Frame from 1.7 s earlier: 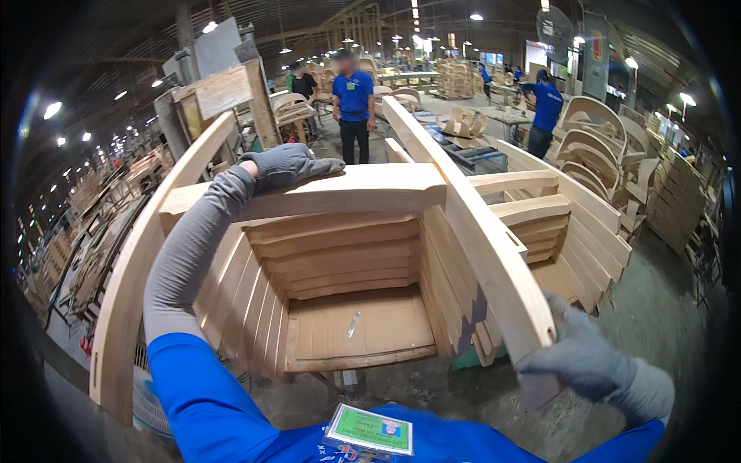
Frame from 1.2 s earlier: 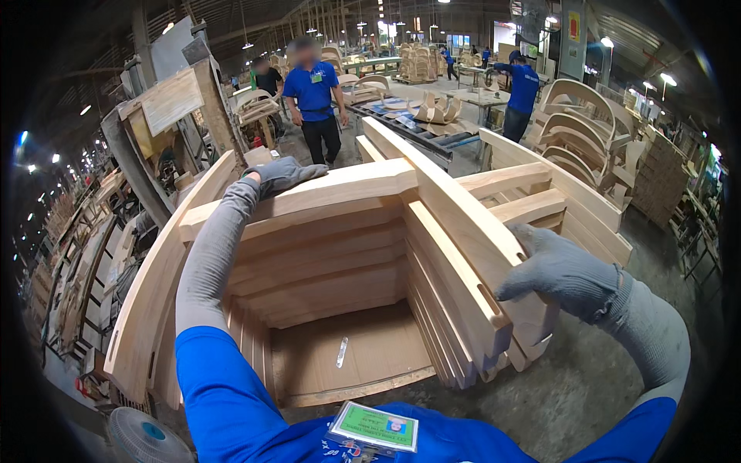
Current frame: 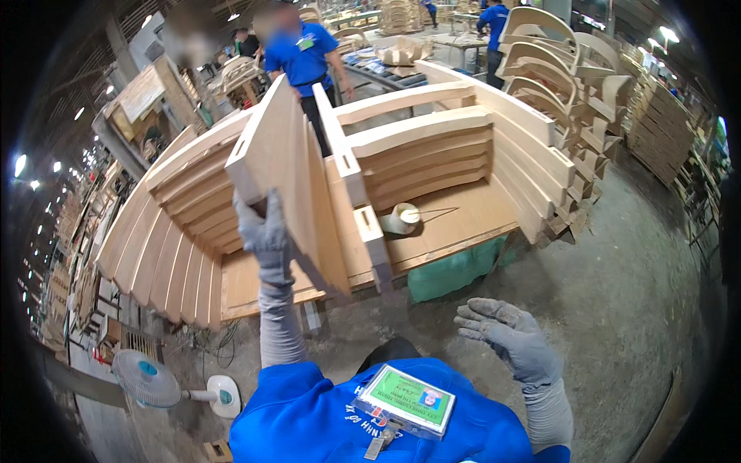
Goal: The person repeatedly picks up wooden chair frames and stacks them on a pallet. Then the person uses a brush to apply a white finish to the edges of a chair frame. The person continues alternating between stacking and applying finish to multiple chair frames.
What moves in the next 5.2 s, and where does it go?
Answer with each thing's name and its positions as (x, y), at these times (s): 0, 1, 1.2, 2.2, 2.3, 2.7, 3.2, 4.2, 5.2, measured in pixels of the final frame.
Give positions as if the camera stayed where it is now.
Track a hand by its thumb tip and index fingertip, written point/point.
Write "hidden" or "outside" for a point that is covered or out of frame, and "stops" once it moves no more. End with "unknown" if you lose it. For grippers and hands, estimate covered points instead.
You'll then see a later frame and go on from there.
wooden chair frame: (417, 130) (417, 130) (417, 130) (417, 130) (417, 130) (417, 130) (418, 117) (394, 112) (394, 112)
glue cup with green flap: (402, 219) (402, 219) (402, 219) (402, 219) (402, 219) (402, 219) (402, 219) (402, 219) (395, 199)
thin wooden brush: (434, 214) (434, 214) (434, 214) (506, 146) hidden hidden hidden hidden (452, 138)
left hand: (271, 194)/(241, 183) (241, 213)/(225, 216) (254, 239)/(236, 240) (363, 285)/(341, 284) (365, 279)/(345, 277) (366, 294)/(353, 288) (359, 254)/(351, 259) (398, 222)/(389, 236) (365, 203)/(372, 188)
right hand: (485, 324)/(471, 305) (472, 249)/(463, 250) (446, 227)/(438, 234) (513, 163)/(501, 161) (556, 141)/(545, 135) (561, 138)/(555, 145) (520, 144)/(521, 143) (547, 87)/(541, 77) (452, 146)/(450, 137)

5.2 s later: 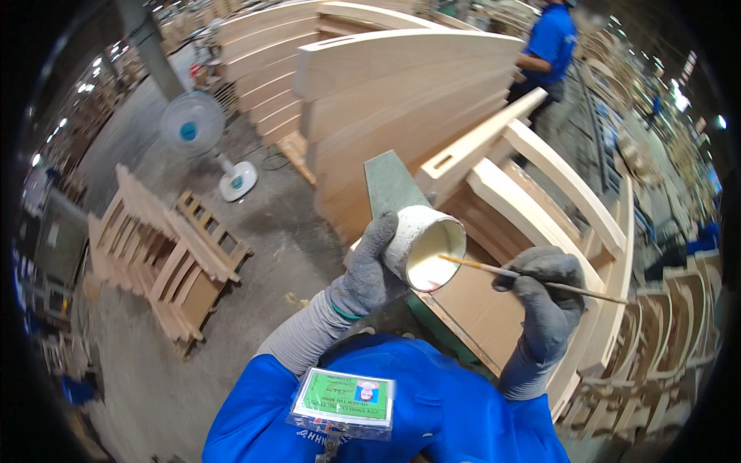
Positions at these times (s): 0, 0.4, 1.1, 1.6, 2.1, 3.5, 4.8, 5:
glue cup with green flap: (419, 241) (330, 252) (311, 243) (303, 245) (308, 264) (313, 264) (289, 286) (275, 323)
thin wooden brush: (533, 279) (447, 278) (419, 270) (407, 291) (403, 204) (385, 206) (380, 201) (410, 200)
left hand: (387, 209)/(434, 206) (293, 230)/(348, 203) (268, 236)/(324, 199) (279, 252)/(322, 214) (275, 255)/(316, 236) (281, 256)/(320, 236) (252, 288)/(291, 258) (236, 325)/(270, 293)
right hand: (520, 284)/(533, 275) (452, 279)/(461, 258) (428, 265)/(431, 256) (431, 283)/(435, 273) (403, 199)/(408, 201) (375, 218)/(384, 219) (380, 217)/(381, 212) (417, 202)/(410, 191)

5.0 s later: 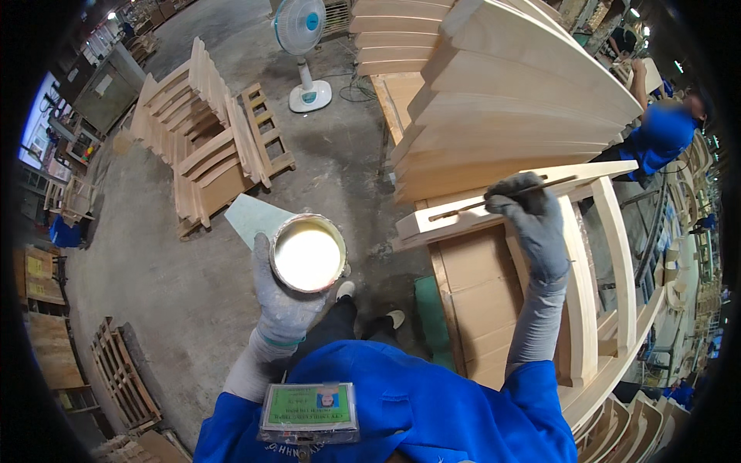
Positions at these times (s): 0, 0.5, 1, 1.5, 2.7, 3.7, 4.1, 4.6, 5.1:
glue cup with green flap: (304, 251) (274, 299) (233, 394) outside outside stops
thin wooden brush: (504, 197) (481, 332) outside outside outside (529, 462) (524, 461) (534, 461) (543, 460)
left hand: (259, 234)/(310, 216) (220, 276)/(279, 256) (195, 369)/(228, 356) outside/(260, 436) outside/(471, 455) (437, 462)/(472, 452) (438, 462)/(472, 452) (436, 461)/(470, 446) outside/(468, 452)
right hand: (504, 201)/(503, 187) (484, 333)/(493, 325) outside outside outside/(538, 460) outside/(515, 460) outside/(512, 460) outside/(523, 458) outside/(539, 456)

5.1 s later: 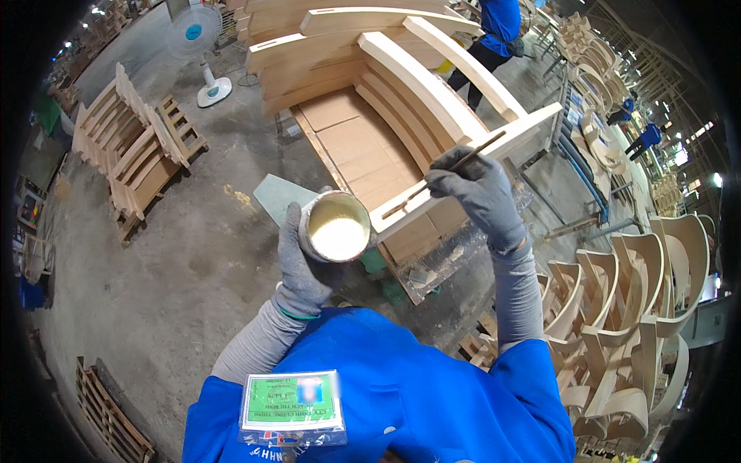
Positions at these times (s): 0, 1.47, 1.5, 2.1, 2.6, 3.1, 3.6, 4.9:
glue cup with green flap: (332, 225) (214, 262) (201, 260) (101, 325) (95, 282) (82, 172) (129, 98) (148, 86)
thin wooden brush: (446, 172) (356, 238) (341, 238) (189, 264) (213, 235) (349, 173) (365, 182) (371, 182)
left hand: (292, 206)/(335, 193) (182, 243)/(215, 233) (170, 246)/(202, 235) (88, 323)/(95, 303) (84, 281)/(94, 265) (97, 173)/(92, 169) (148, 101)/(143, 89) (165, 91)/(154, 75)
right hand: (437, 176)/(436, 171) (359, 267)/(358, 240) (340, 264)/(340, 238) (181, 268)/(174, 254) (200, 241)/(198, 219) (330, 177)/(344, 172) (360, 174)/(373, 172) (363, 173)/(378, 170)

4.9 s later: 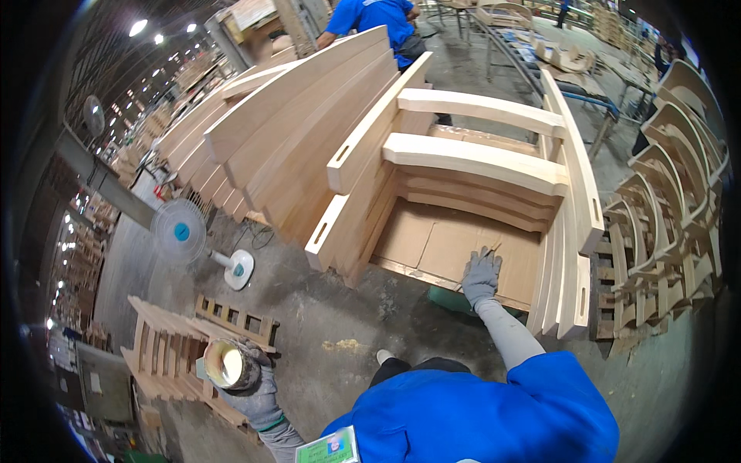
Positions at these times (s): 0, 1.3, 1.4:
glue cup with green flap: (229, 365) (243, 390) (244, 392)
left hand: (257, 358)/(221, 348) (251, 386)/(234, 371) (250, 387)/(233, 371)

